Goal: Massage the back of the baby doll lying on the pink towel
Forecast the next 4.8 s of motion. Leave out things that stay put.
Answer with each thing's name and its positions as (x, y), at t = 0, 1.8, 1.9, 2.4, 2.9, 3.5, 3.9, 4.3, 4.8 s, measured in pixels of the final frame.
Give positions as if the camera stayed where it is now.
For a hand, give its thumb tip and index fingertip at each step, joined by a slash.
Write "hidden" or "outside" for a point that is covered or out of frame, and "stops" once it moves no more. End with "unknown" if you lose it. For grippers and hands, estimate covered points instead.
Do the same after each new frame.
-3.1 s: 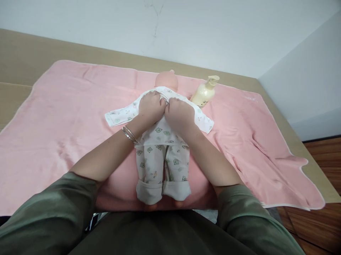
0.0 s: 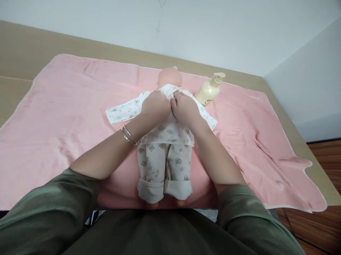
left hand: (165, 100)/(166, 104) (164, 101)/(165, 102) (165, 99)/(166, 99) (168, 101)/(169, 98) (167, 96)/(167, 89) (167, 96)/(167, 88) (164, 95)/(168, 89) (164, 95)/(168, 90) (165, 97)/(169, 91)
right hand: (174, 98)/(172, 99) (171, 99)/(172, 90) (172, 100)/(170, 95) (174, 97)/(169, 95) (172, 99)/(170, 90) (174, 97)/(171, 88) (174, 99)/(171, 86) (172, 98)/(167, 88) (170, 100)/(165, 89)

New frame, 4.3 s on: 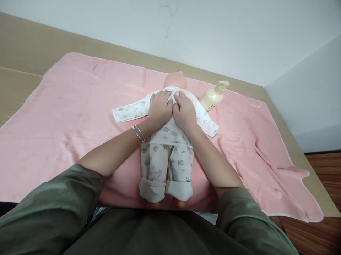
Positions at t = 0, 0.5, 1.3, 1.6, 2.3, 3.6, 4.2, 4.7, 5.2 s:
left hand: (170, 99)/(173, 93) (170, 100)/(174, 95) (170, 100)/(174, 93) (172, 100)/(176, 93) (207, 65)/(220, 75) (174, 57)/(191, 56) (178, 53)/(188, 54) (182, 53)/(190, 55) (180, 55)/(200, 58)
right hand: (177, 102)/(173, 91) (175, 104)/(170, 92) (175, 104)/(176, 90) (201, 88)/(204, 62) (208, 78)/(212, 66) (207, 75)/(201, 84) (209, 81)/(206, 87) (206, 79)/(208, 71) (193, 69)/(187, 52)

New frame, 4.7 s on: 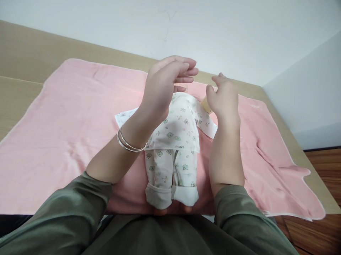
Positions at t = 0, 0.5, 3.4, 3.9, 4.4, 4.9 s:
left hand: (188, 64)/(195, 65) (184, 65)/(203, 66) unknown
right hand: (208, 84)/(209, 76) (197, 78)/(191, 61) unknown

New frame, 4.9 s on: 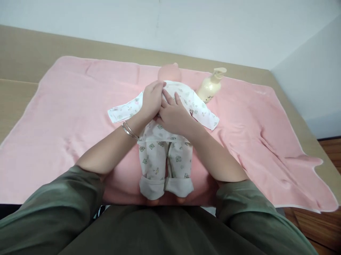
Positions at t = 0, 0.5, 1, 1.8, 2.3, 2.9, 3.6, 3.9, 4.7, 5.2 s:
left hand: (160, 84)/(166, 86) (157, 90)/(164, 87) (157, 91)/(163, 88) (159, 93)/(163, 86) (171, 99)/(172, 95) (170, 99)/(168, 90) (166, 99)/(167, 95) (166, 97)/(166, 96) (165, 94)/(164, 88) (170, 103)/(171, 93)
right hand: (156, 116)/(150, 102) (167, 99)/(171, 87) (167, 93)/(168, 82) (174, 95)/(170, 87) (173, 92)/(174, 84) (175, 92)/(174, 88) (173, 94)/(174, 86) (170, 99)/(172, 92) (172, 94)/(176, 86) (172, 96)/(175, 85)

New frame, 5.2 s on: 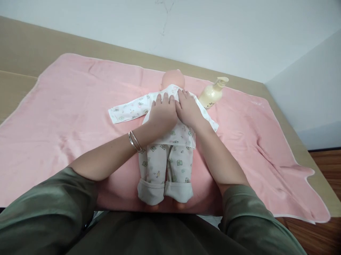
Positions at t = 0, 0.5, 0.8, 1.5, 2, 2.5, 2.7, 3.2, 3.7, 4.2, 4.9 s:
left hand: (173, 107)/(173, 97) (170, 101)/(169, 94) (170, 102)/(171, 96) (171, 104)/(172, 101) (165, 99)/(171, 94) (169, 104)/(173, 94) (168, 103)/(174, 97) (171, 105)/(171, 95) (167, 103)/(171, 94) (163, 93)/(167, 93) (165, 95)/(166, 92)
right hand: (175, 100)/(178, 90) (176, 100)/(179, 92) (175, 102)/(180, 92) (174, 101)/(179, 90) (174, 105)/(174, 91) (179, 100)/(177, 88) (179, 100)/(178, 89) (179, 100)/(180, 90) (179, 101)/(180, 90) (166, 110)/(166, 95) (171, 106)/(172, 93)

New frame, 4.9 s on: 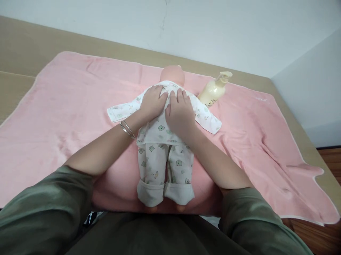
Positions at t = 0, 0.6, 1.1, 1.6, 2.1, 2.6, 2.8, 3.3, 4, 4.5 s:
left hand: (164, 92)/(166, 89) (164, 93)/(168, 89) (164, 93)/(168, 89) (164, 94)/(169, 90) (176, 97)/(171, 80) (199, 37)/(210, 46) (205, 46)/(215, 61) (180, 49)/(201, 45) (179, 36)/(218, 2) unknown
right hand: (171, 103)/(172, 90) (173, 97)/(171, 81) (171, 99)/(172, 86) (169, 100)/(168, 87) (178, 95)/(165, 79) (217, 63)/(226, 42) (207, 64)/(215, 52) (204, 64)/(205, 51) (169, 55)/(166, 12) (132, 106)/(149, 50)

